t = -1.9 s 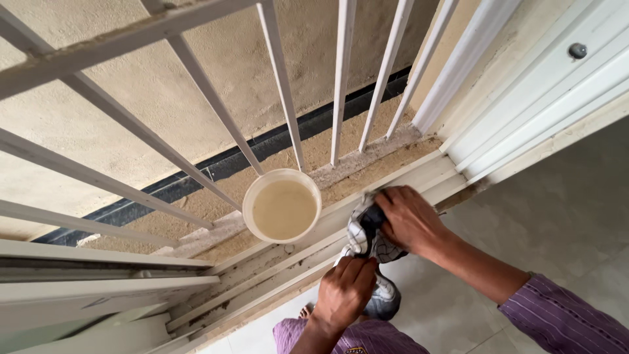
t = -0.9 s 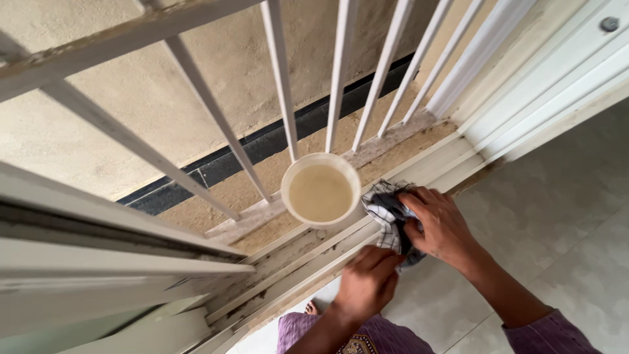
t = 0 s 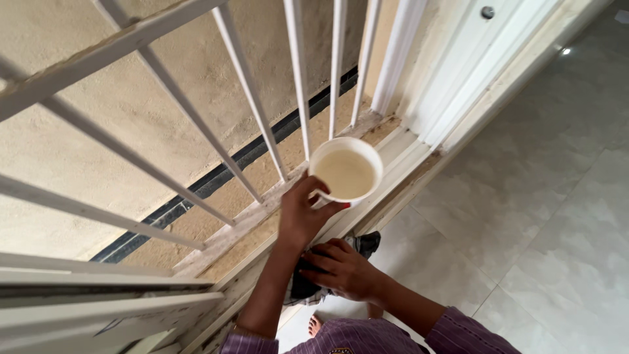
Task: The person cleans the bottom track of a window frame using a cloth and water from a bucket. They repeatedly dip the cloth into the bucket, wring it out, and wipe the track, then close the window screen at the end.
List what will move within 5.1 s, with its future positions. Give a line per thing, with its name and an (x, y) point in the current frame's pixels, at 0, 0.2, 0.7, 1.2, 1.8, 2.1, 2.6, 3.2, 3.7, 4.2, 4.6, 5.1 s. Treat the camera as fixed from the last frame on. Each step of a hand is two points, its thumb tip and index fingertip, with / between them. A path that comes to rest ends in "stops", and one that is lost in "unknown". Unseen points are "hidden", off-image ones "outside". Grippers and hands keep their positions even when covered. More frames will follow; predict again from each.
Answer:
small white plastic bucket: (346, 172) (385, 153) (398, 140) (391, 153) stops
black and white checked cloth: (319, 275) (336, 264) (346, 264) (349, 260) (327, 276) (306, 281) (317, 274) (296, 286) (308, 271) (281, 301) (324, 247) (316, 244)
left hand: (346, 203)/(327, 193) (382, 185)/(363, 174) (386, 175)/(379, 141) (333, 266)/(332, 257) (316, 269)/(303, 249) (293, 286)/(271, 276) (296, 275)/(283, 261) (274, 287)/(269, 281) (271, 283)/(273, 255) (260, 316)/(243, 291) (305, 256)/(301, 222) (292, 266)/(292, 232)
right hand: (320, 284)/(304, 274) (325, 269)/(314, 262) (341, 250)/(326, 232) (347, 217)/(333, 207) (346, 234)/(340, 231) (330, 253)/(304, 248) (334, 235)/(320, 234) (314, 246)/(296, 247) (321, 230)/(305, 222) (278, 267)/(263, 269) (332, 208)/(326, 186) (341, 208)/(323, 190)

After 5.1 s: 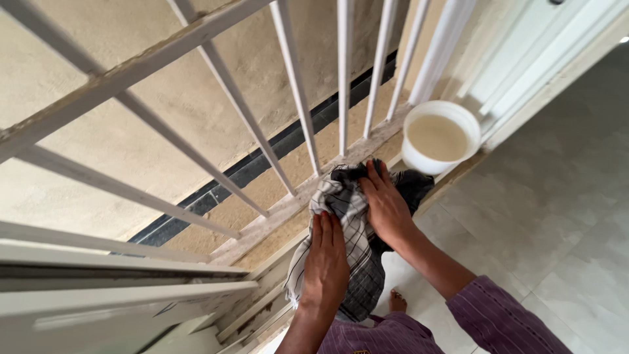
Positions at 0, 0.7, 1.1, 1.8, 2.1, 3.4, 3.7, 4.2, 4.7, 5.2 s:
black and white checked cloth: (356, 231) (321, 272) (340, 248) (292, 296) (276, 301) (335, 260) (357, 244) (407, 240) (332, 299) (404, 244)
left hand: (331, 251)/(332, 218) (310, 291)/(306, 297) (335, 262)/(328, 263) (291, 318)/(279, 309) (285, 325)/(268, 308) (326, 274)/(298, 282) (356, 249)/(343, 253) (405, 248)/(396, 233) (336, 308)/(309, 294) (404, 246)/(386, 238)
right hand: (383, 196)/(365, 177) (338, 264)/(328, 245) (353, 243)/(345, 227) (301, 301)/(290, 281) (290, 308)/(272, 282) (346, 260)/(353, 238) (366, 239)/(365, 221) (428, 233)/(418, 199) (355, 294)/(342, 284) (409, 220)/(395, 194)

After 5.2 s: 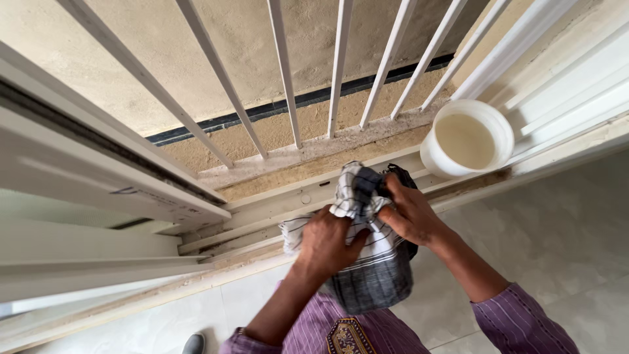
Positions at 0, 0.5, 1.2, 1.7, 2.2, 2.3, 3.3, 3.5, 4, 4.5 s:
black and white checked cloth: (366, 231) (334, 222) (337, 230) (295, 237) (285, 238) (265, 242) (256, 250) (255, 244) (260, 240) (328, 222)
left hand: (365, 233)/(351, 220) (331, 225)/(326, 209) (328, 226)/(323, 213) (305, 244)/(290, 229) (279, 248)/(259, 229) (263, 260)/(241, 242) (254, 257)/(220, 235) (255, 256)/(226, 237) (247, 253)/(219, 235) (330, 236)/(313, 209)
right hand: (379, 210)/(378, 182) (344, 201)/(346, 195) (354, 210)/(348, 189) (317, 237)/(320, 215) (314, 242)/(313, 210) (278, 239)/(276, 224) (278, 259)/(264, 219) (276, 257)/(262, 218) (281, 257)/(272, 210) (343, 218)/(338, 188)

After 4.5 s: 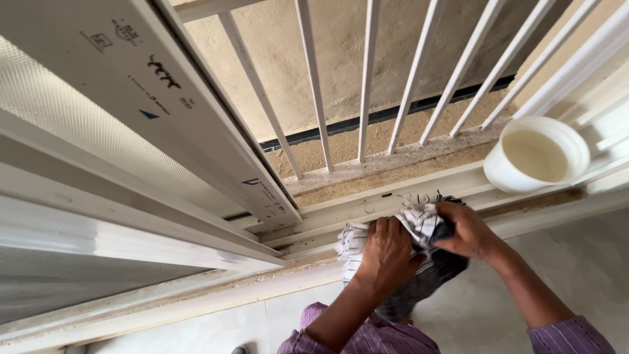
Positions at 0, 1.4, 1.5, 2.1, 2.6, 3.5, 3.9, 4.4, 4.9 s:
black and white checked cloth: (415, 246) (345, 266) (340, 259) (357, 257) (363, 250) (359, 263) (380, 252) (406, 241) (554, 151)
left hand: (419, 259)/(398, 232) (327, 266)/(324, 244) (323, 259)/(317, 240) (334, 265)/(341, 249) (338, 252)/(339, 248) (338, 266)/(338, 265) (353, 251)/(356, 250) (413, 246)/(385, 210) (514, 172)/(525, 138)
right hand: (430, 242)/(422, 212) (356, 262)/(343, 236) (352, 256)/(337, 227) (373, 276)/(367, 251) (389, 256)/(378, 236) (352, 251)/(337, 223) (388, 237)/(373, 209) (414, 229)/(408, 182) (594, 132)/(584, 120)

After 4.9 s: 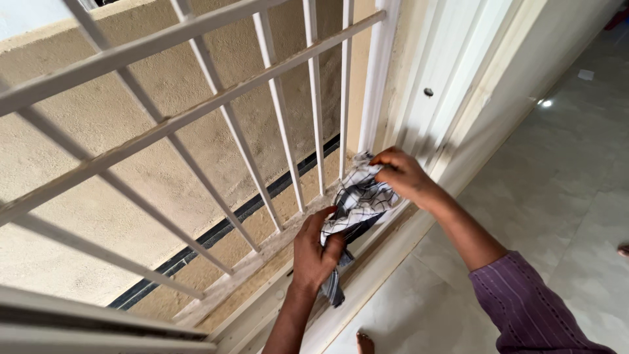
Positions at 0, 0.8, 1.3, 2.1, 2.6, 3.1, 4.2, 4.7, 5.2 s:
black and white checked cloth: (358, 205) (347, 216) (364, 209) (362, 208) (368, 215) (372, 216) (372, 218) (374, 221) (363, 200)
left hand: (336, 237)/(332, 207) (351, 215)/(342, 193) (360, 200)/(353, 189) (375, 206)/(355, 187) (370, 188)/(364, 181) (386, 153)/(371, 169) (382, 156)/(378, 175) (385, 157)/(381, 175) (357, 173)/(335, 174)
right hand: (376, 178)/(368, 170) (368, 209)/(355, 198) (358, 174)/(360, 175) (357, 168)/(361, 170) (379, 144)/(376, 171) (396, 154)/(377, 165) (386, 155)/(376, 164) (390, 155)/(379, 161) (397, 161)/(390, 153)

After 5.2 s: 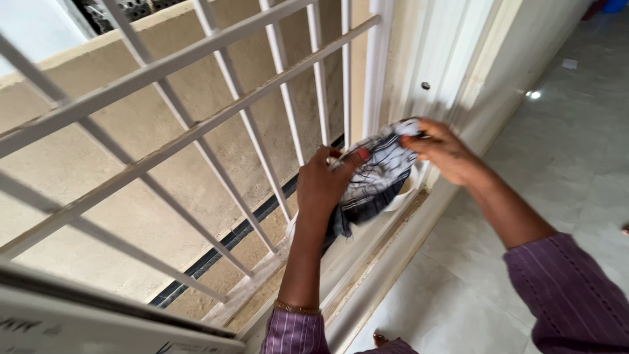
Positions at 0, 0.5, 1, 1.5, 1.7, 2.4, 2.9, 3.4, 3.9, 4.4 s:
small white plastic bucket: (400, 194) (400, 194) (400, 194) (400, 194) (400, 194) (389, 161) (422, 172) (432, 200) (346, 222) (288, 254)
black and white checked cloth: (371, 179) (382, 204) (373, 301) (369, 346) (394, 312) (405, 242) (436, 247) (458, 265) (387, 283) (339, 326)
white-framed sliding mesh window screen: hidden outside outside (3, 304) (73, 260) (191, 190) (223, 187) (241, 195) (208, 215) (210, 212)
left hand: (365, 150)/(343, 156) (321, 230)/(304, 196) (217, 316)/outside (275, 266)/(221, 282) (300, 246)/(260, 249) (361, 173)/(344, 165) (396, 144)/(377, 128) (448, 150)/(423, 108) outside outside
right hand: (400, 140)/(393, 134) (430, 190)/(414, 168) (386, 257)/(362, 259) (370, 269)/(364, 240) (375, 224)/(392, 190) (390, 180)/(401, 173) (433, 196)/(444, 188) (464, 223)/(469, 210) (390, 247)/(387, 222) (332, 287)/(327, 257)

